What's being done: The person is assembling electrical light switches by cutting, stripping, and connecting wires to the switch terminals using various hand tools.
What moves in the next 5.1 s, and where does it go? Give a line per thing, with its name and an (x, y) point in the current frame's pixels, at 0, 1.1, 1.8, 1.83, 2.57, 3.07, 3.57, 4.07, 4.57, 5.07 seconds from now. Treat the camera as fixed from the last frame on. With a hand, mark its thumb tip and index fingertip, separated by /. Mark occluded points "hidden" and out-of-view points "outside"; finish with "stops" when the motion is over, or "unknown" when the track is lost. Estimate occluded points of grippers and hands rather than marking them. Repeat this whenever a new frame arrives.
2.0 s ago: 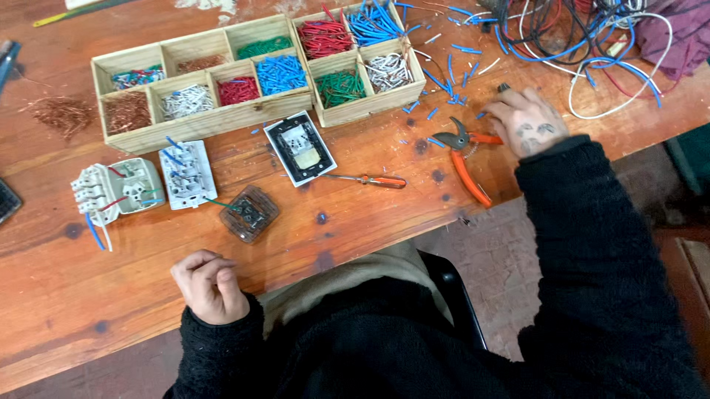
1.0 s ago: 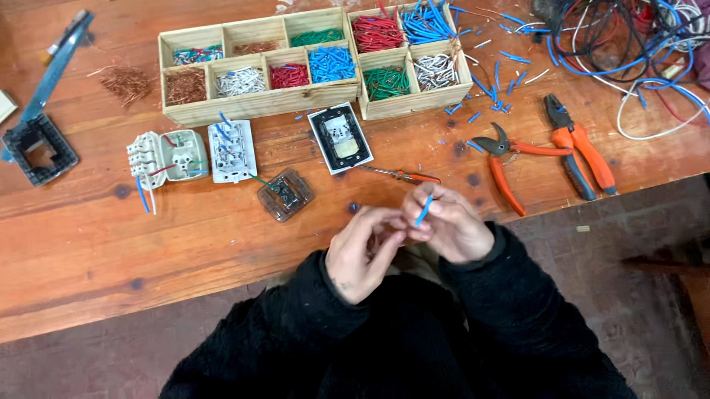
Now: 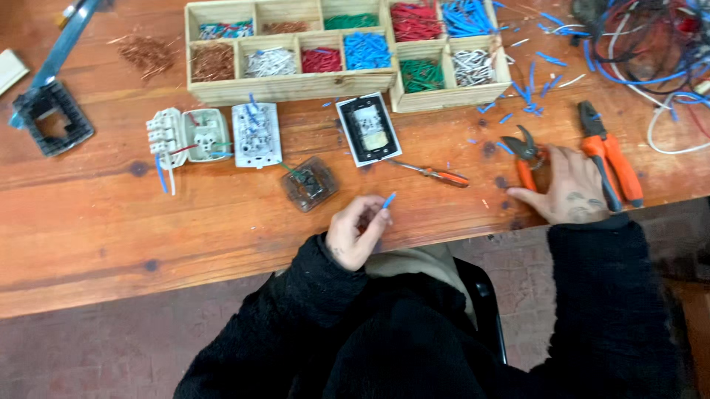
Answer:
orange-handled pruning shears: (532, 158) (415, 222) (410, 225) (410, 225) (413, 227) (452, 214) (505, 151) (508, 145) stops
short blue wire piece: (388, 202) (382, 203) (389, 208) (389, 207) (391, 211) (390, 212) (392, 217) (383, 208) stops
left hand: (384, 213)/(384, 206) (383, 210)/(383, 204) (390, 214)/(389, 214) (389, 214)/(389, 214) (381, 217)/(393, 221) (378, 217)/(392, 215) (386, 219)/(395, 217) (383, 213)/(383, 204) (385, 215)/(387, 208) (381, 212)/(385, 210)
right hand: (509, 194)/(546, 149) (413, 237)/(415, 203) (402, 235)/(409, 206) (402, 235)/(409, 206) (400, 231)/(410, 210) (423, 221)/(427, 200) (492, 158)/(512, 143) (474, 169)/(486, 157) (401, 215)/(396, 209) (416, 211)/(411, 210)

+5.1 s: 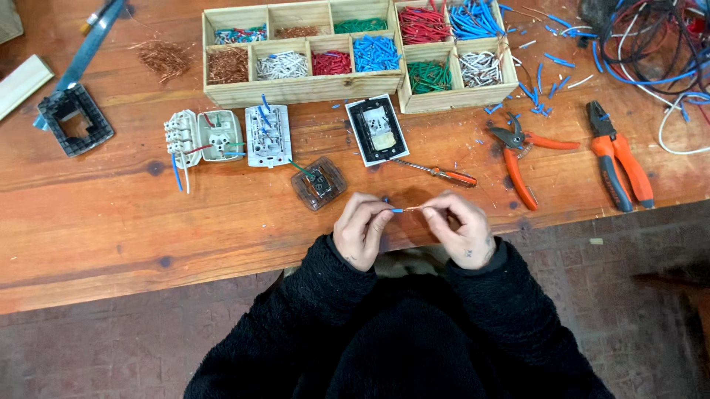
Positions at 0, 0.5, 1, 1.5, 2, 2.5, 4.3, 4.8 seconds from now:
short blue wire piece: (396, 211) (393, 210) (403, 214) (402, 214) (395, 209) (416, 223) hidden hidden
thin copper wire strand: (415, 207) (563, 116) hidden hidden hidden hidden hidden hidden
left hand: (391, 210)/(395, 208) (392, 213)/(395, 205) (397, 217)/(401, 209) (399, 215)/(403, 209) (394, 213)/(394, 206) (411, 227)/(406, 222) (417, 232)/(413, 233) (422, 234)/(418, 234)
right hand: (426, 210)/(421, 209) (554, 132)/(551, 124) (411, 218)/(408, 213) (433, 210)/(434, 207) (411, 207)/(410, 196) (429, 221)/(428, 215) outside outside

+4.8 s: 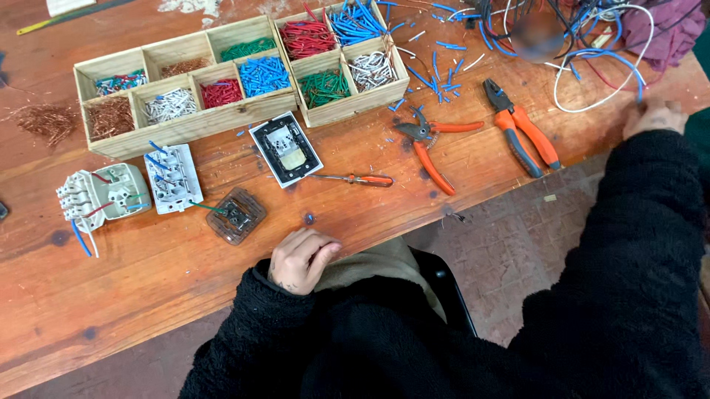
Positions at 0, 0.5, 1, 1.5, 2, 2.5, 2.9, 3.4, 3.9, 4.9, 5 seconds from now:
orange and grey pliers: (511, 120) (511, 120) (511, 120) (511, 120) (511, 120) (520, 116) (503, 121) (497, 121) (505, 124) (311, 247) (315, 243)
long blue wire: (619, 59) (611, 63) (674, 159) (311, 250) (295, 244) (297, 243) (296, 239) (297, 233) (297, 233) (293, 234) (285, 234)
left hand: (336, 245)/(334, 245) (332, 244)/(332, 244) (337, 245)/(334, 247) (304, 249)/(323, 239) (296, 223)/(305, 212) (298, 220)/(311, 216) (297, 223)/(310, 215) (297, 222)/(309, 218) (296, 220)/(312, 215) (286, 240)/(296, 231) (281, 239)/(295, 231)
right hand: (633, 103)/(648, 102) (627, 101)/(640, 100) (651, 204)/(641, 207) (354, 282)/(346, 282) (490, 165)/(503, 149) (515, 156)/(538, 140) (493, 155)/(520, 140) (423, 175)/(440, 121) (502, 153)/(524, 124) (354, 278)/(362, 268) (355, 279)/(369, 272)

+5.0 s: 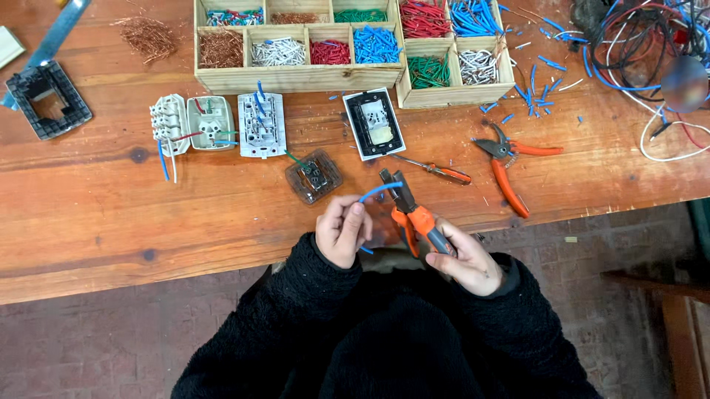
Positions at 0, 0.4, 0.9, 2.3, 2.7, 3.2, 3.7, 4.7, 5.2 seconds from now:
orange and grey pliers: (413, 217) (411, 222) (407, 220) (448, 188) (438, 204) (458, 206) (445, 216) (567, 190) (592, 152)
long blue wire: (361, 204) (374, 205) (381, 206) (330, 192) (357, 236) (415, 190) (434, 181) (464, 133) (470, 127)
short blue wire piece: hidden hidden (408, 188) (445, 162) (445, 162) (445, 162) (470, 135) (501, 100) (511, 110)
left hand: (359, 208)/(371, 204) (368, 207)/(377, 204) (378, 210)/(386, 211) (343, 201)/(357, 214) (363, 241)/(364, 231) (418, 192)/(411, 175) (440, 201)/(423, 178) (473, 107)/(472, 98) (446, 128)/(459, 123)
right hand: (426, 263)/(440, 260) (414, 256)/(432, 256) (409, 249)/(417, 235) (432, 206)/(432, 202) (439, 223)/(433, 192) (448, 228)/(449, 195) (448, 234)/(444, 196) (549, 206)/(571, 175) (576, 170)/(610, 144)

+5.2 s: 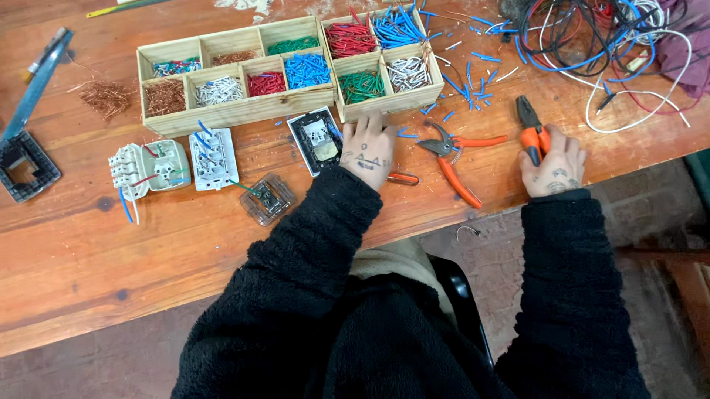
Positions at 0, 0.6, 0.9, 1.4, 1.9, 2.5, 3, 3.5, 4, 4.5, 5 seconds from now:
orange-handled pruning shears: (448, 152) (451, 149) (471, 138) (394, 207) (369, 220) (359, 226) (360, 226) (359, 228) (359, 230) (363, 238) (356, 229)
long blue wire: (402, 135) (351, 146) stops
short blue wire piece: (409, 118) (423, 127) (371, 154) (305, 207) (292, 196) (295, 206) (298, 203) (300, 204) (307, 209) (316, 218) (301, 202)
left hand: (385, 139)/(395, 132) (414, 135)/(409, 130) (372, 166)/(374, 149) (327, 204)/(331, 196) (319, 202)/(321, 193) (326, 211)/(326, 205) (326, 209)/(328, 212) (324, 212)/(332, 212) (326, 213)/(336, 223) (330, 223)/(339, 237) (328, 216)/(334, 212)
right hand: (524, 157)/(549, 128) (455, 185)/(473, 139) (476, 170)/(487, 136) (384, 229)/(392, 205) (368, 238)/(377, 203) (367, 242)/(364, 208) (363, 240)/(364, 211) (361, 241)/(363, 212) (360, 245)/(361, 216) (360, 260)/(358, 230) (357, 246)/(363, 214)

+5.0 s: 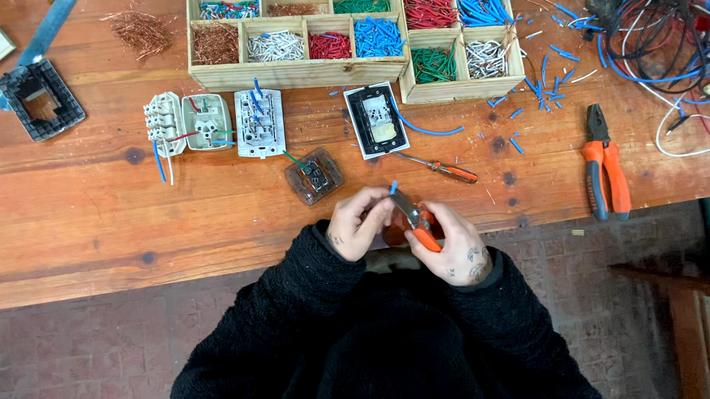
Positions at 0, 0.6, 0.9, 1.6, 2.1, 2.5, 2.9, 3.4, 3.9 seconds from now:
orange-handled pruning shears: (415, 221) (418, 222) (419, 223) (416, 221) (428, 232) (451, 215) (415, 212) (405, 194) (405, 194)
short blue wire piece: (394, 190) (397, 197) (398, 200) (397, 195) (402, 205) (395, 194) (396, 199) (407, 209) (413, 211)
left hand: (389, 202)/(395, 199) (387, 199)/(398, 201) (389, 200)/(400, 211) (390, 202)/(397, 198) (392, 210)/(402, 221) (389, 203)/(400, 207) (395, 206)/(394, 195) (405, 211)/(411, 204) (409, 214)/(412, 214)
right hand: (408, 237)/(418, 204) (413, 238)/(419, 206) (414, 241)/(421, 209) (412, 236)/(421, 207) (418, 253)/(419, 225) (431, 232)/(440, 203) (415, 230)/(422, 186) (415, 215)/(417, 204) (425, 208)/(424, 206)

